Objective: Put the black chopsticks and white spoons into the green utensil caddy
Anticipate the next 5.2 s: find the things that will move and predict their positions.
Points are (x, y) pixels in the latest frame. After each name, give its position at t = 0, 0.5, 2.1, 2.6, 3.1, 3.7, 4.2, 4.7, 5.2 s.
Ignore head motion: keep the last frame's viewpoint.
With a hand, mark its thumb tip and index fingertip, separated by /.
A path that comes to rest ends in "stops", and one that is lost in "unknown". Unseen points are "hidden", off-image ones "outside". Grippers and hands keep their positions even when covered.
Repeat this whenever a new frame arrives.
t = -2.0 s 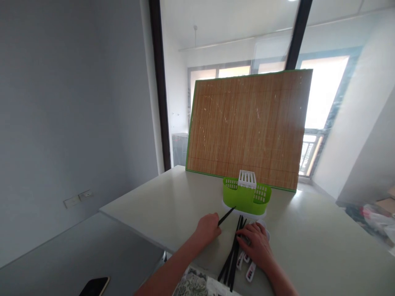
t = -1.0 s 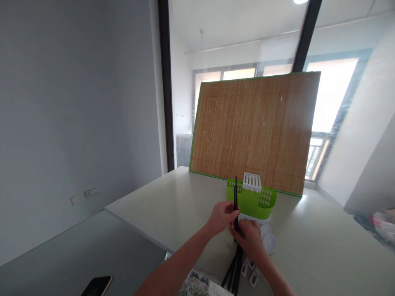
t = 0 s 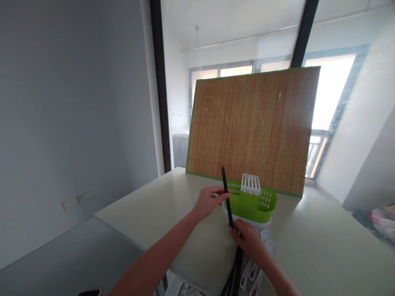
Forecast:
pair of black chopsticks: (227, 197) (237, 177) (239, 180) stops
pair of black chopsticks: (236, 268) (236, 268) (239, 236) (235, 236) (221, 220) (221, 224) (220, 198) (223, 212) (223, 212)
left hand: (229, 194)/(231, 192) (239, 174)/(239, 174) (235, 247)/(234, 243) (228, 240)/(228, 241) (228, 214)/(228, 220) (230, 209)/(229, 216) (222, 187)/(227, 188) (226, 209)/(228, 209) (225, 204)/(226, 205)
right hand: (234, 230)/(230, 229) (244, 228)/(239, 226) (244, 226)/(239, 225) (247, 226)/(243, 224) (240, 228)/(240, 222) (217, 223)/(219, 233) (223, 201)/(222, 204) (223, 222)/(220, 224) (221, 224)/(223, 229)

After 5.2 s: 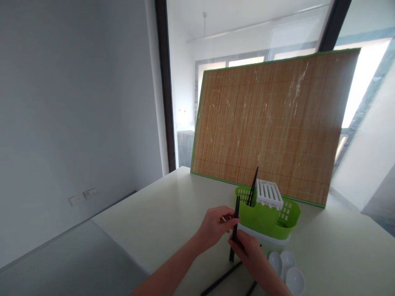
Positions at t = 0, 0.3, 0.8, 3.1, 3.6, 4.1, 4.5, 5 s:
pair of black chopsticks: (235, 229) (230, 194) (247, 184) (252, 190) stops
pair of black chopsticks: (227, 275) (227, 275) (240, 264) (243, 251) (245, 245) (245, 243) (245, 170) (247, 184)
left hand: (239, 222)/(240, 221) (230, 189)/(230, 187) (250, 181)/(247, 183) unknown
right hand: (231, 242)/(234, 248) (239, 257)/(236, 250) (234, 272)/(235, 274) (239, 258)/(234, 251) (242, 255)/(238, 256) (239, 262)/(236, 257) (240, 258)/(234, 253) (238, 258)/(232, 257)

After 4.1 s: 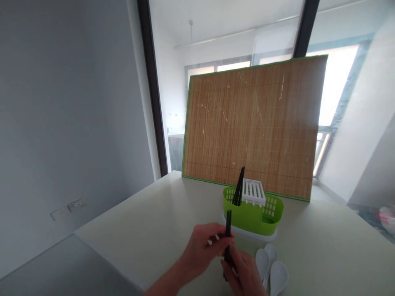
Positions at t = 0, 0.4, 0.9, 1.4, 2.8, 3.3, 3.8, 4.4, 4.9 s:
pair of black chopsticks: (228, 243) (227, 171) (234, 185) (237, 187) hidden hidden hidden hidden hidden
white spoon: (262, 265) (262, 265) (262, 265) (262, 265) (235, 236) (233, 225) (230, 181) (231, 188) (231, 188)
left hand: (230, 237)/(233, 236) (230, 165)/(231, 162) (237, 181)/(234, 182) (241, 184)/(237, 183) (235, 217)/(235, 219) (230, 213)/(231, 211) (228, 171)/(227, 171) (226, 185)/(225, 176) (252, 260)/(254, 253)
right hand: (225, 262)/(222, 257) (227, 259)/(221, 254) (226, 259)/(220, 258) (225, 259)/(220, 258) (252, 234)/(252, 226) (232, 244)/(232, 241) (234, 245)/(231, 240) (234, 245)/(231, 247) (275, 236)/(276, 241)

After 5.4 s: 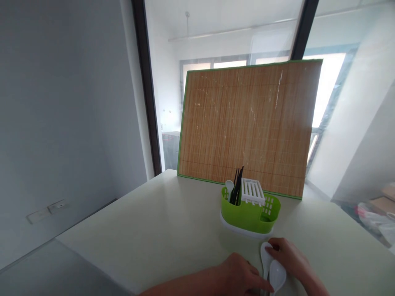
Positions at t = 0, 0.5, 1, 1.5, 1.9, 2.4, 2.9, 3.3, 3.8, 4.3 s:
white spoon: (265, 250) (256, 242) (251, 247) (250, 248) (229, 188) stops
white spoon: (276, 277) (276, 277) (276, 277) (276, 277) (276, 277) (276, 277) (276, 277) (276, 277) (271, 281) (246, 251)
left hand: outside/(272, 291) (259, 271)/(261, 264) (251, 253)/(248, 242) (252, 238)/(252, 236) (218, 184)/(216, 181) (227, 180)/(225, 182) (226, 202)/(225, 198) (236, 240)/(240, 235) (236, 241)/(240, 237) (244, 245)/(244, 239)

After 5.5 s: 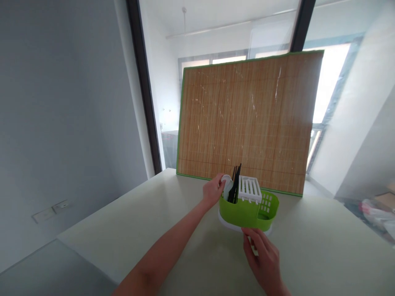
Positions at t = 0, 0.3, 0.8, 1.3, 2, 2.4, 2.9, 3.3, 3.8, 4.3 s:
green utensil caddy: (248, 209) (248, 209) (248, 209) (247, 206) (299, 205) (330, 207) stops
white spoon: (226, 185) (228, 188) (313, 188) stops
left hand: (225, 181)/(224, 177) (226, 185)/(225, 176) (218, 217)/(211, 226) (213, 212)/(208, 221) (214, 213)/(208, 222) (214, 213)/(208, 221) (215, 215)/(209, 223) (216, 217)/(209, 225) (217, 217)/(210, 224) (302, 217)/(304, 206)
right hand: (248, 241)/(243, 231) (246, 240)/(242, 232) (240, 240)/(233, 232) (227, 205)/(224, 196) (287, 203)/(285, 201) (318, 203)/(316, 202) (269, 231)/(267, 230) (255, 244)/(256, 246) (255, 245)/(256, 246) (255, 243)/(253, 243)

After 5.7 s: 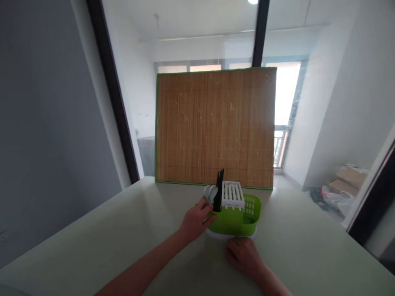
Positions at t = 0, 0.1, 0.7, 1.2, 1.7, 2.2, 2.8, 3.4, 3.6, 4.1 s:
white spoon: (210, 194) (210, 194) (212, 194) (210, 193) (149, 208) (115, 253) (113, 249) stops
white spoon: (209, 194) (209, 194) (212, 194) (210, 193) (147, 208) (114, 254) (119, 247) stops
white spoon: (208, 194) (208, 194) (212, 194) (209, 194) (143, 209) (109, 256) (119, 245) stops
left hand: (214, 216)/(212, 213) (213, 217)/(211, 216) (218, 194)/(211, 186) (215, 189)/(210, 186) (163, 189)/(159, 187) (143, 230)/(142, 221) (157, 213)/(154, 208) (221, 192)/(223, 186) (221, 191)/(222, 186) (218, 190)/(216, 190)

